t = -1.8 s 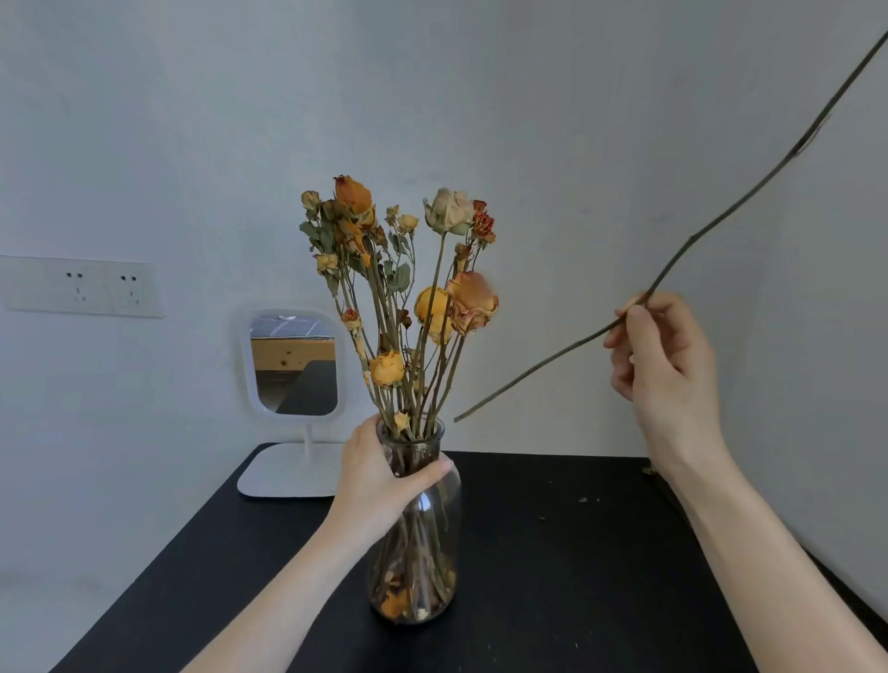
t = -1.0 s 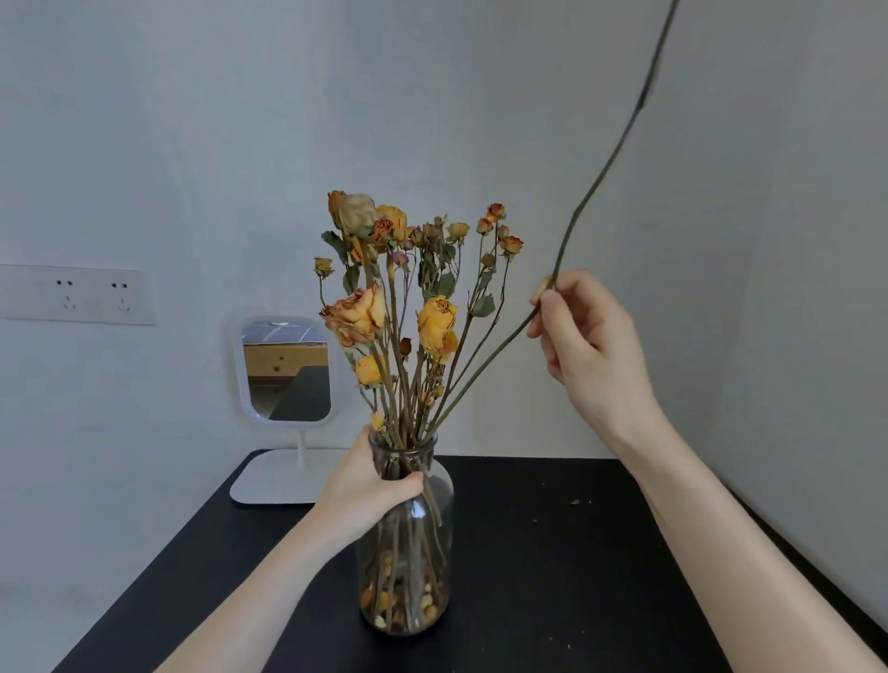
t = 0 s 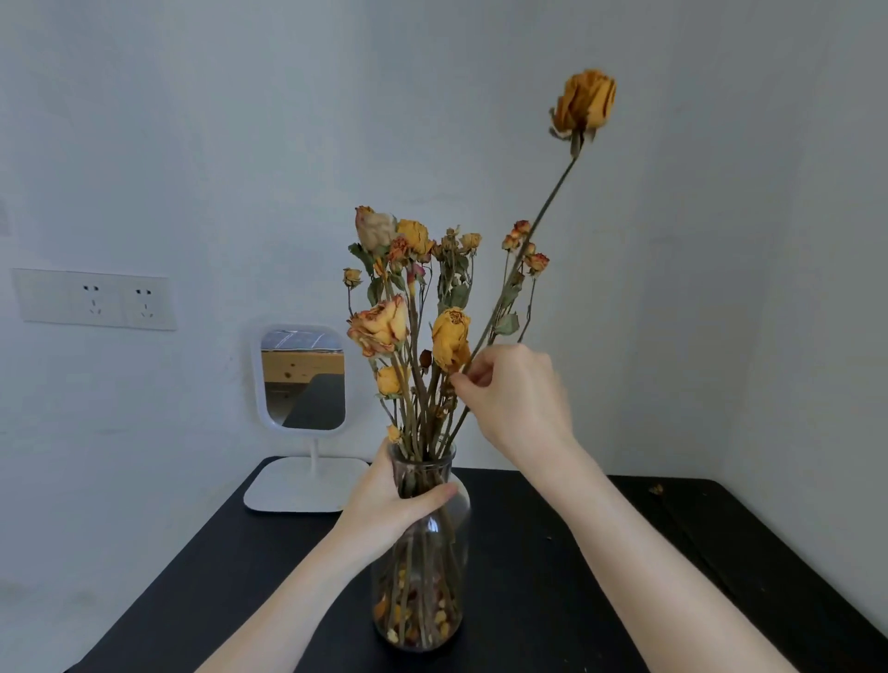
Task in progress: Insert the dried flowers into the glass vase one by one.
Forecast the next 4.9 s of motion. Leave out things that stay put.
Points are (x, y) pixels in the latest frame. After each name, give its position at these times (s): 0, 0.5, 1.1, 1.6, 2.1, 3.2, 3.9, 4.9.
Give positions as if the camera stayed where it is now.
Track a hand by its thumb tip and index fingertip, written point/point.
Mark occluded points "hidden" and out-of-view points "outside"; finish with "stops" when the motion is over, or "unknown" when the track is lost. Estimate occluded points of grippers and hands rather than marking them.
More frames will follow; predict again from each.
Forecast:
large orange dried rose: (513, 273) (489, 333) (473, 338) (519, 365) stops
long stem with small yellow bud: (710, 558) (710, 558) (710, 558) (710, 558) (786, 653) (759, 279) (502, 225) (480, 290)
right hand: (454, 366)/(459, 384) (451, 364)/(462, 384) (438, 381)/(452, 398) (693, 543)/(712, 549) (743, 623)/(769, 622) (622, 318)/(609, 326) (449, 340)/(456, 353) (457, 352)/(455, 370)

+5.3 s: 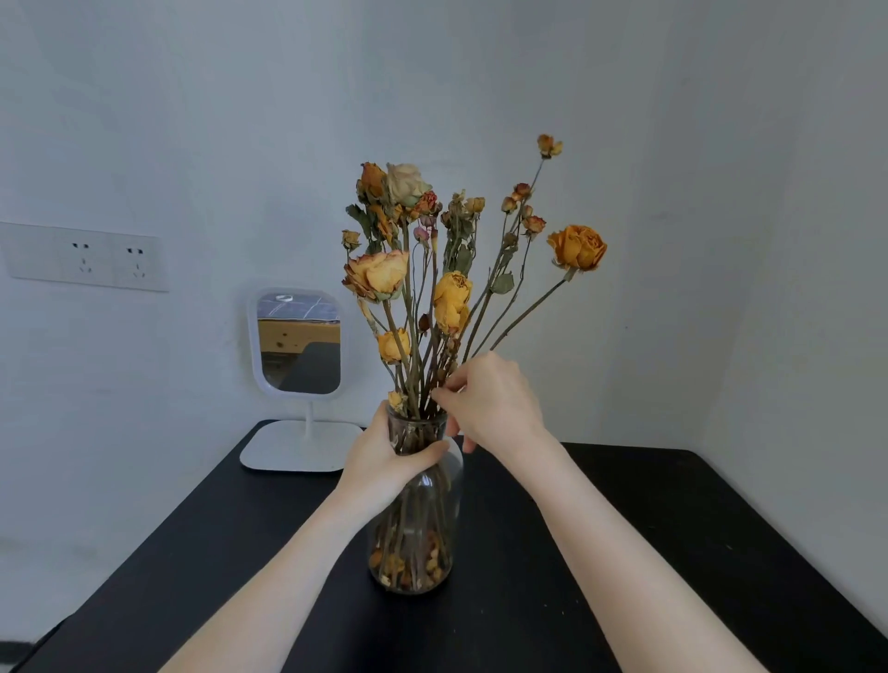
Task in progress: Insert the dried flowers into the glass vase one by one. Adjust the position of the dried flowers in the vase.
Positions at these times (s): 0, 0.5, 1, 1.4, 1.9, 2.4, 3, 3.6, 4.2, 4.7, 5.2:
large orange dried rose: (527, 311) (527, 311) (527, 311) (571, 334) (573, 286) (578, 303) (567, 336) (549, 338) (579, 335) (565, 317) (571, 327)
long stem with small yellow bud: (479, 305) (464, 340) (477, 340) hidden hidden hidden hidden hidden hidden hidden hidden
clear glass vase: (413, 508) (412, 507) (417, 517) (443, 524) stops
bunch of dried flowers: (430, 291) (430, 291) (430, 291) (472, 309) (472, 266) (476, 287) (472, 306) stops
left hand: (452, 445)/(422, 399) (458, 444)/(431, 396) (454, 454)/(441, 414) (463, 448)/(454, 410) (441, 378)/(440, 342) (445, 398)/(439, 365) (445, 429)/(431, 381) (464, 566)/(434, 452) (452, 482)/(410, 399) (448, 415)/(438, 384) (457, 408)/(446, 376)
right hand: (436, 382)/(438, 399) (425, 392)/(425, 403) (467, 414)/(478, 420) (468, 429)/(466, 408) (474, 386)/(469, 356) (459, 397)/(458, 377) (459, 440)/(461, 394) (442, 472)/(449, 443) (480, 411)/(520, 390) (494, 383)/(505, 387) (500, 377)/(504, 394)

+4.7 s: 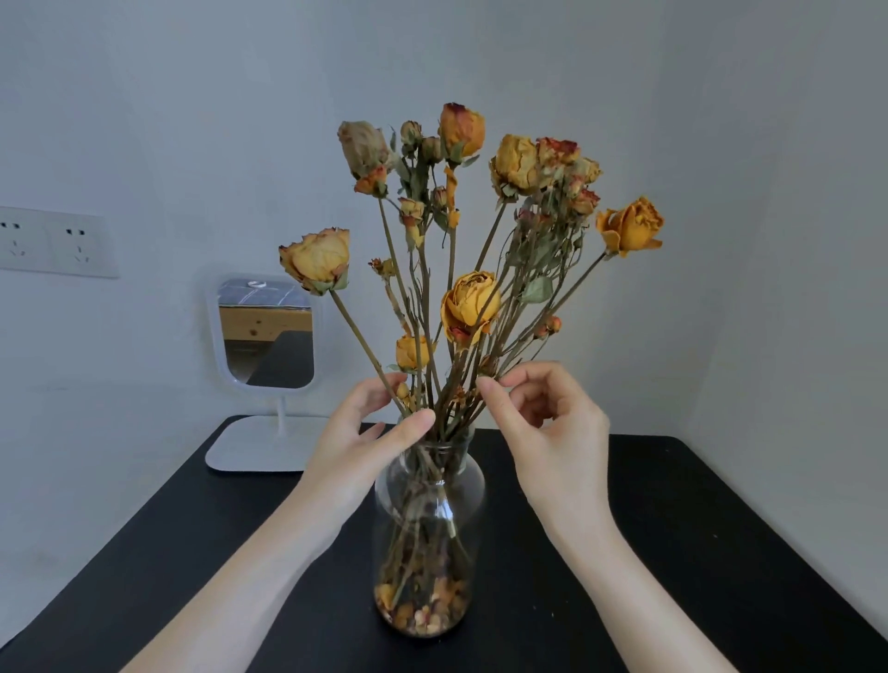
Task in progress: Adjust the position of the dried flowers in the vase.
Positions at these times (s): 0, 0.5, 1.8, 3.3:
large orange dried rose: (558, 305) (564, 316) (568, 324) (543, 270)
clear glass vase: (427, 533) (427, 533) (426, 534) (462, 398)
bunch of dried flowers: (458, 294) (460, 295) (463, 295) (484, 259)
left hand: (431, 418)/(420, 381) (442, 409)/(429, 371) (449, 581)/(418, 453) (479, 419)/(437, 373)
right hand: (483, 380)/(495, 384) (489, 374)/(493, 392) (412, 476)/(428, 424) (456, 362)/(464, 341)

